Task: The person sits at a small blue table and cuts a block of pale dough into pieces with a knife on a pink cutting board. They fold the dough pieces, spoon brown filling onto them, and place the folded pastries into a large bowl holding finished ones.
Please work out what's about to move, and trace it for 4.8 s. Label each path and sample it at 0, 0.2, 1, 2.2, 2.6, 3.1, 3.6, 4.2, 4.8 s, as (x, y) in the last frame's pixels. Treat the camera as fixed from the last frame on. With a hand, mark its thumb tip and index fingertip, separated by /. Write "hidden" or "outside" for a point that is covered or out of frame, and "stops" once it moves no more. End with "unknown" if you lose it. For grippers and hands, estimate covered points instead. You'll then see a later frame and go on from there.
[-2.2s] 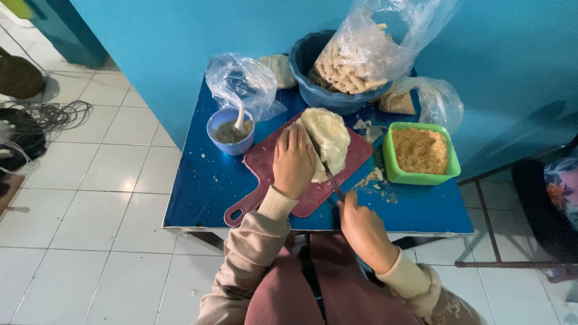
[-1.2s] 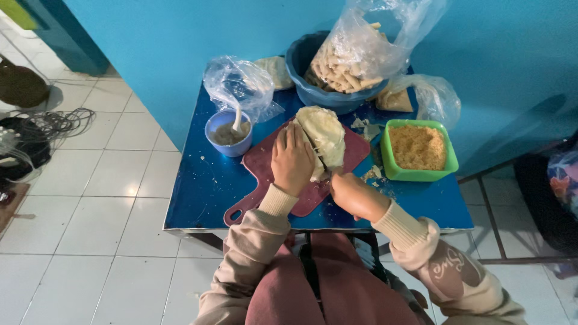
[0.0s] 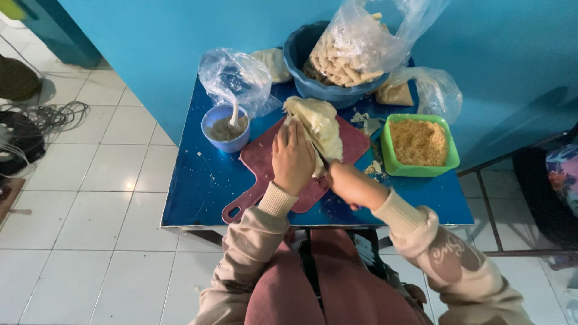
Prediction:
knife with purple handle: (322, 160) (321, 155) (328, 159) (312, 147) (322, 163) (322, 166) (322, 169) (348, 176) (334, 143)
left hand: (309, 143)/(298, 122) (307, 140)/(296, 119) (302, 141)/(292, 120) (299, 133)/(287, 120) (295, 130)/(284, 121) (297, 130)/(285, 121) (300, 131)/(287, 119) (289, 114)/(285, 120) (286, 114)/(293, 104)
right hand: (332, 176)/(334, 179) (322, 169)/(327, 173) (349, 195)/(345, 169) (328, 169)/(319, 148) (339, 194)/(331, 170) (341, 203)/(333, 178) (341, 202)/(332, 176) (379, 201)/(371, 182) (358, 172)/(351, 151)

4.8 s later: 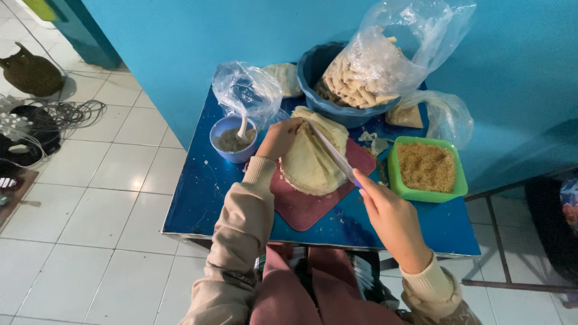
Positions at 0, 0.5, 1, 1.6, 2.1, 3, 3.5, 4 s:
knife with purple handle: (340, 162) (334, 163) (323, 156) (319, 153) (321, 167) (321, 168) (323, 165) (323, 157)
left hand: (294, 128)/(302, 118) (299, 129)/(303, 117) (297, 129)/(290, 119) (301, 140)/(299, 138) stops
right hand: (362, 193)/(357, 171) (354, 192)/(347, 170) (338, 179)/(332, 156) (333, 179)/(325, 156) (333, 195)/(328, 174) (332, 190)/(327, 165) (334, 182)/(330, 164) (334, 168)/(329, 155)

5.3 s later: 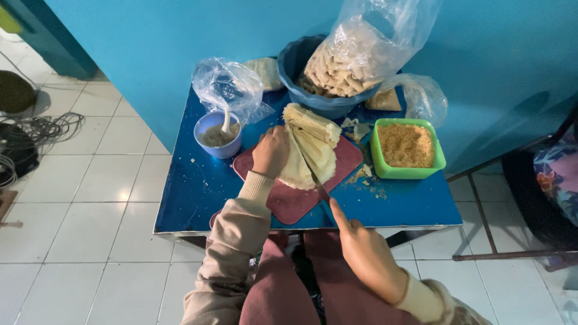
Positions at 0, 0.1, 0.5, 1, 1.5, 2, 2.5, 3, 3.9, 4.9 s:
knife with purple handle: (320, 188) (324, 196) (365, 203) (334, 158) (307, 164) (302, 155) (329, 192) (347, 202) (351, 188) (294, 162)
pale dough wedge: (297, 176) (297, 176) (293, 173) (292, 173) (285, 173) (285, 176) (276, 190) (266, 187) (270, 192) (272, 189)
left hand: (286, 132)/(283, 132) (286, 132)/(282, 132) (300, 140)/(284, 127) (290, 146)/(284, 140) (280, 143)/(282, 144) (277, 151)/(271, 139) (268, 162)/(262, 145) (301, 157)/(304, 148) (279, 154)/(268, 141) (266, 159)/(267, 148)
right hand: (348, 234)/(336, 199) (356, 246)/(344, 208) (412, 245)/(396, 212) (361, 197)/(355, 170) (324, 195)/(318, 166) (318, 175)/(309, 146) (362, 230)/(347, 195) (384, 232)/(370, 200) (389, 216)/(371, 183) (326, 193)/(313, 165)

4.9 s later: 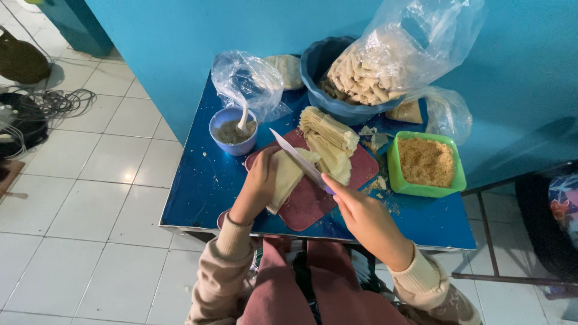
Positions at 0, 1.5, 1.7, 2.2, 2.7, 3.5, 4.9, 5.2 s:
knife with purple handle: (306, 167) (295, 175) (296, 174) (297, 174) (295, 169) (299, 176) (299, 179) (284, 166)
pale dough wedge: (280, 190) (278, 190) (289, 181) (289, 181) (288, 179) (289, 179) (286, 177) (285, 174)
left hand: (278, 160)/(280, 149) (269, 166)/(264, 157) (278, 165)/(267, 150) (279, 168)/(271, 155) (278, 171)/(271, 161) (279, 170)/(270, 167) stops
right hand: (336, 202)/(326, 172) (335, 218)/(316, 186) (340, 217)/(316, 182) (341, 218)/(316, 183) (328, 193)/(308, 170) (347, 214)/(316, 177) (313, 200)/(324, 197) (311, 192)/(313, 186)

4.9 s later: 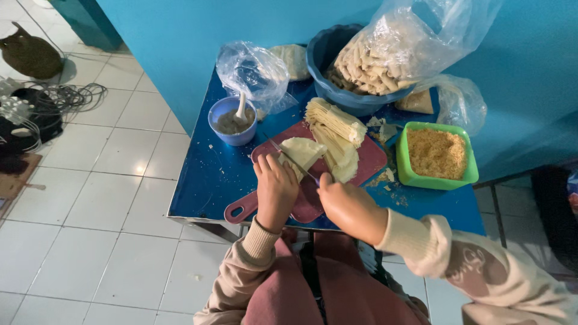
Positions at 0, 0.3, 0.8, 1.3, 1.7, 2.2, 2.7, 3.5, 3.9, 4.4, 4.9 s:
knife with purple handle: (305, 172) (291, 159) (313, 181) (300, 167) (310, 180) (311, 182) (309, 179) (386, 150) (368, 172) stops
pale dough wedge: (293, 169) (291, 167) (292, 170) (288, 169) (288, 168) (289, 170) (289, 169) (285, 177) (287, 179) (274, 160) (258, 86)
pale dough wedge: (304, 152) (304, 152) (304, 152) (304, 152) (304, 152) (304, 152) (304, 152) (304, 152) (300, 150) (303, 158) (293, 132)
left hand: (287, 163)/(277, 158) (288, 164)/(280, 159) (286, 163)/(277, 155) (280, 160)/(269, 156) (285, 163)/(276, 156) (282, 159)/(272, 156) (284, 161)/(275, 157) (294, 180)/(279, 152) (296, 189)/(279, 154) (283, 174)/(265, 138) (265, 90)/(241, 61)
right hand: (319, 193)/(331, 189) (317, 184)/(320, 178) (328, 208)/(337, 194) (316, 189)/(317, 183) (325, 198)/(327, 194) (323, 202)/(331, 200) (321, 201)/(331, 199) (397, 176)/(400, 161) (321, 145)/(312, 128) (315, 169)/(318, 152) (303, 145)/(302, 122)

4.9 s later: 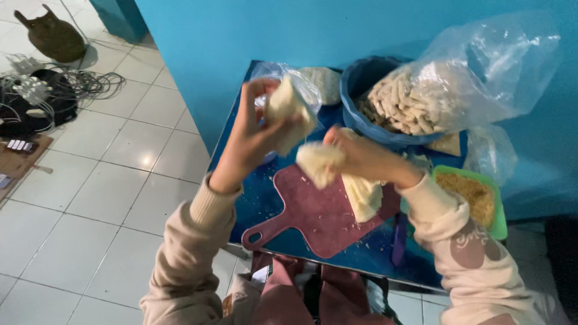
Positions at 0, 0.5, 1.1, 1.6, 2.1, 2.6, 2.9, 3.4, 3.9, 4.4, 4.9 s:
stack of pale dough sheets: (362, 191) (362, 191) (362, 191) (362, 191) (362, 191) (362, 191) (362, 191) (362, 191) (361, 177) (364, 178) (366, 183)
pale dough wedge: (289, 113) (264, 76) (275, 95) (277, 99) (288, 102) (283, 98) (286, 100) (303, 108) stops
pale dough wedge: (319, 162) (296, 78) (291, 115) (293, 118) (299, 125) stops
small clear plastic bag: (305, 91) (305, 91) (305, 91) (305, 91) (300, 113) (289, 101) (289, 93) (290, 98) stops
left hand: (297, 119)/(276, 87) (252, 59)/(266, 61) (271, 76)/(264, 69) (270, 96)/(272, 83) (276, 95)/(279, 93) (272, 73)/(273, 74) (284, 64)/(282, 57) (277, 97)/(269, 68) (339, 148)/(337, 116) (347, 149)/(344, 122) (338, 150)/(356, 135)
right hand: (324, 174)/(326, 149) (305, 77)/(297, 74) (293, 124)/(300, 98) (299, 105)/(304, 77) (285, 98)/(288, 81) (288, 113)/(285, 81) (290, 107)/(284, 92) (353, 122)/(349, 115) (363, 174)/(371, 154) (380, 156)/(381, 144) (381, 180)/(379, 161)

